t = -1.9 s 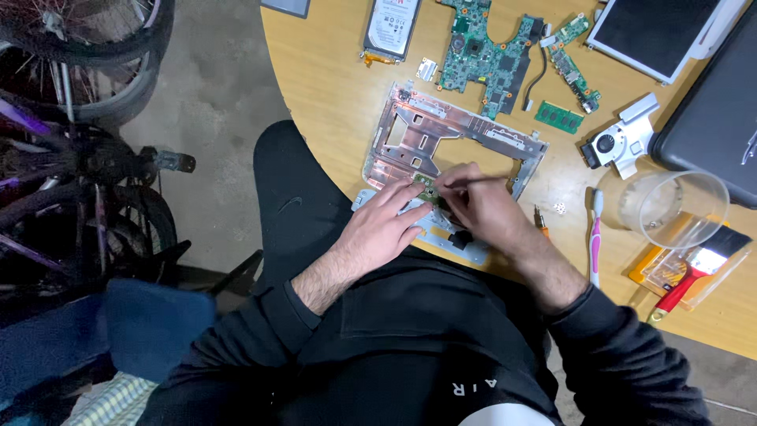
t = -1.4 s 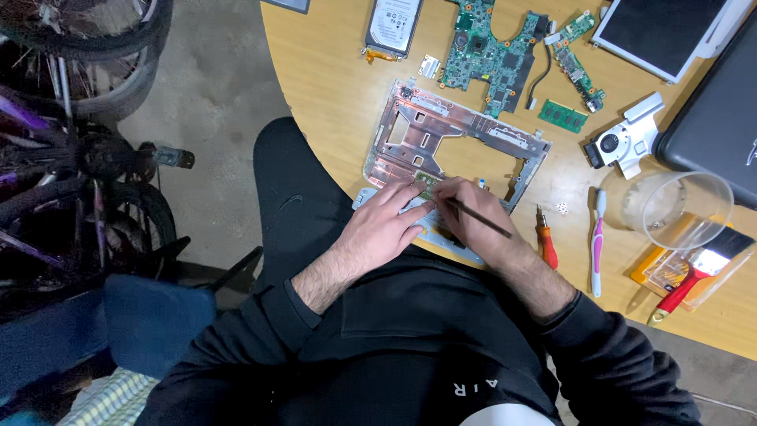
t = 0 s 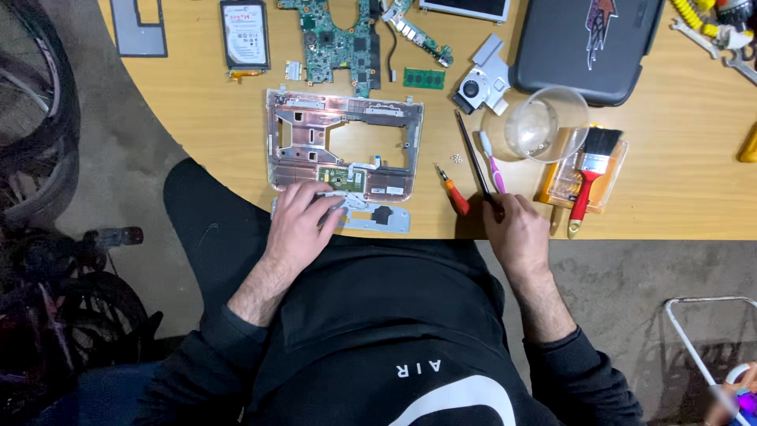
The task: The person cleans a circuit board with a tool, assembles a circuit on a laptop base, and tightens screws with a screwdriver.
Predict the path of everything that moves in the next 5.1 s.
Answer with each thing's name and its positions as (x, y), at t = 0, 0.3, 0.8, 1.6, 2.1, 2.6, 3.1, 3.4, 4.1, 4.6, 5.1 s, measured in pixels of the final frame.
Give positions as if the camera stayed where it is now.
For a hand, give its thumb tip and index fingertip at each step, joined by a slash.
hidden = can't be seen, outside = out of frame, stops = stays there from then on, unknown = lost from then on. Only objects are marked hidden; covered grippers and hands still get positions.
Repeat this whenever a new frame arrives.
gray metal bracket with black pads: (348, 214) (345, 216) (340, 216) (345, 199) (349, 192) (345, 190) (347, 190) (354, 187) (346, 189) stops
left hand: (339, 209)/(339, 200) (326, 209)/(319, 212) (292, 224)/(269, 203) (283, 210)/(270, 194) (356, 212)/(345, 212) (354, 207)/(355, 210) (351, 223)/(351, 223) (344, 225)/(344, 224) (358, 202)/(359, 204) (354, 219)/(354, 218) (351, 209)/(353, 208)
right hand: (486, 205)/(493, 201) (485, 206)/(496, 193) (397, 243)/(397, 220) (404, 219)/(399, 219) (408, 216)/(399, 217) (404, 217)/(398, 221) (409, 213)/(401, 216) (410, 210)/(402, 211) (406, 208)/(398, 205) (406, 195)/(397, 187) (405, 196)/(395, 185)

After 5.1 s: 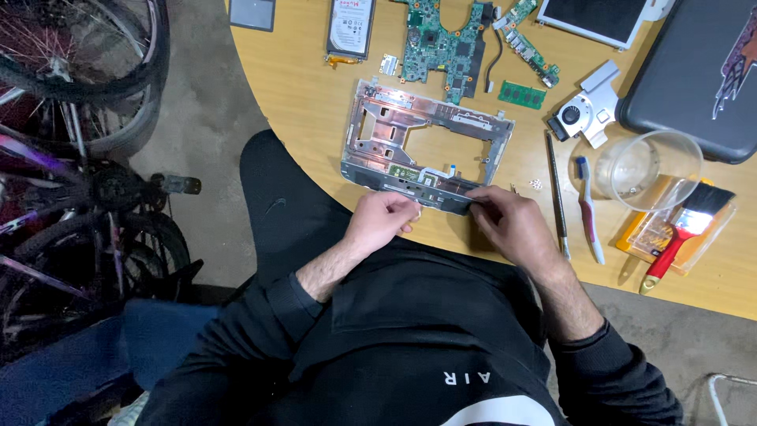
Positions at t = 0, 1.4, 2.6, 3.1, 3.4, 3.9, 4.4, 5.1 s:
red-orange screwdriver: (515, 191) (515, 191) (515, 191) (515, 191) (515, 191) (515, 191) (515, 191) (532, 218)
left hand: (416, 211)/(417, 210) (416, 195)/(414, 194) (412, 203)/(412, 204) (411, 206)/(413, 206) (410, 203)/(411, 206) (361, 188)/(361, 186) (340, 166)/(340, 160) (410, 207)/(412, 200)
right hand: (474, 211)/(467, 197) (466, 214)/(462, 206) (469, 203)/(459, 195) (468, 201)/(461, 193) (463, 202)/(463, 188) (465, 213)/(471, 203) (469, 210)/(466, 211) (521, 231)/(531, 220)

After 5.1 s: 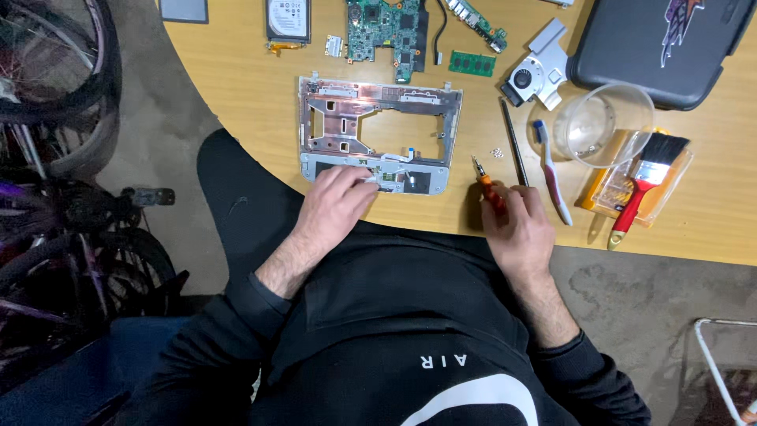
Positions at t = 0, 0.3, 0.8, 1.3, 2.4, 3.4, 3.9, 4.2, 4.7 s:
red-orange screwdriver: (488, 189) (487, 189) (490, 207) (494, 211) (539, 194) (549, 185) (526, 192) (488, 183) (488, 180)
left hand: (374, 193)/(375, 185) (376, 199)/(378, 184) (375, 201)/(382, 179) (379, 194)/(386, 170) (410, 188)/(425, 173) (464, 202)/(463, 202) (400, 208)/(393, 206) (410, 195)/(408, 189) (432, 197)/(440, 176)
right hand: (487, 204)/(496, 192) (487, 203)/(498, 184) (495, 200)/(489, 199) (488, 205)/(487, 206) (495, 182)/(515, 192) (510, 176)/(524, 187) (491, 190)/(503, 195) (458, 179)/(475, 180) (463, 174)/(478, 179)

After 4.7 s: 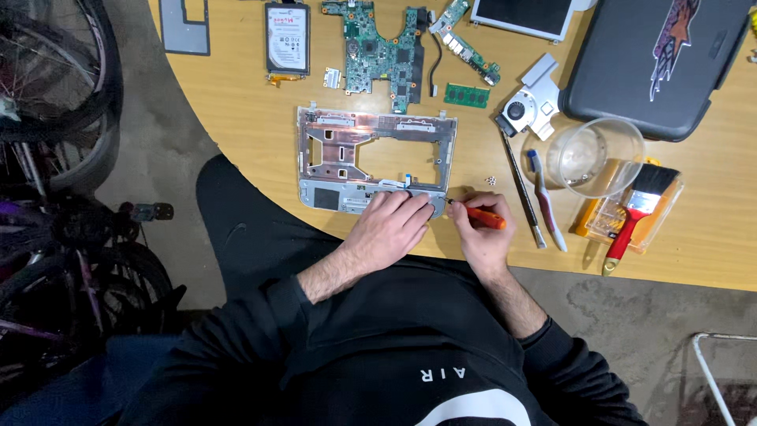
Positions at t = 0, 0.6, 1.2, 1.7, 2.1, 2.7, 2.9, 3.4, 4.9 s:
red-orange screwdriver: (480, 215) (477, 214) (480, 213) (477, 214) (467, 203) (451, 200) stops
right hand: (457, 201)/(472, 206) (454, 202)/(469, 205) (454, 203)/(472, 206) (452, 203)/(468, 206) (444, 204)/(461, 195) (446, 208)/(466, 197) stops

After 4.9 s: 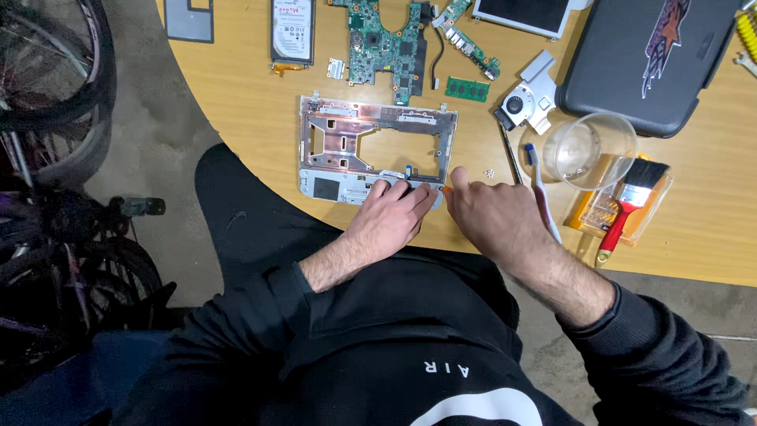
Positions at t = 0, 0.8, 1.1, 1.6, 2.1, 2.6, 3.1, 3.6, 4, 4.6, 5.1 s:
red-orange screwdriver: (448, 192) (470, 204) (514, 231) (504, 217) (506, 219) (506, 218) (509, 218) (511, 218) (513, 219) (515, 219) (428, 203)
left hand: (423, 212)/(433, 196) (424, 215)/(436, 193) (425, 219)/(441, 189) (425, 221)/(441, 192) (425, 220)/(441, 194) (491, 182)/(494, 176) (498, 177)/(495, 177) (501, 176)/(500, 178) (501, 172)/(497, 172) (435, 220)/(438, 211) (378, 211)/(378, 189)
right hand: (457, 200)/(468, 191) (461, 208)/(476, 201) (502, 220)/(505, 225) (494, 202)/(509, 216) (496, 203)/(511, 216) (494, 205)/(510, 213) (497, 203)/(513, 215) (500, 203)/(514, 215) (499, 203)/(515, 216) (496, 206)/(515, 212) (408, 199)/(420, 198)

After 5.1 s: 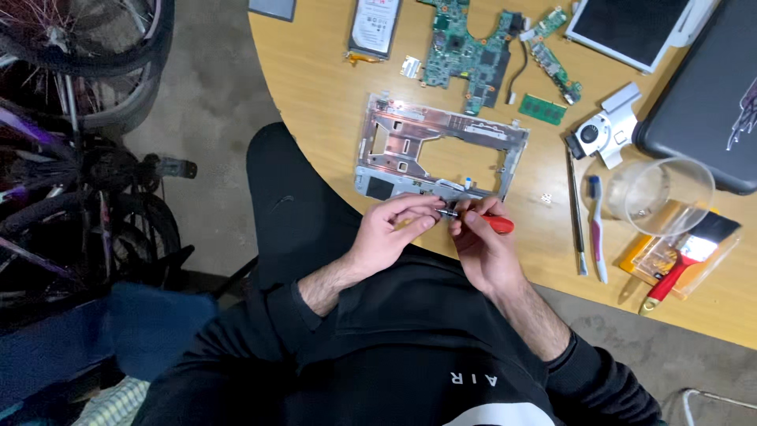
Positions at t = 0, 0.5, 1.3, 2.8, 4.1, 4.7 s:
gray metal bracket with black pads: (422, 193) (422, 193) (422, 193) (455, 203) stops
red-orange screwdriver: (485, 221) (479, 221) (483, 229) (382, 173) (388, 182) (386, 188)
left hand: (434, 221)/(438, 199) (429, 215)/(433, 206) (432, 217)/(434, 210) (372, 214)/(357, 184) (370, 212)/(356, 180) (370, 211)/(358, 178)
right hand: (466, 213)/(478, 214) (458, 217)/(472, 216) (454, 221)/(476, 222) (364, 178)/(378, 166) (372, 183)/(380, 178) (374, 187)/(377, 187)

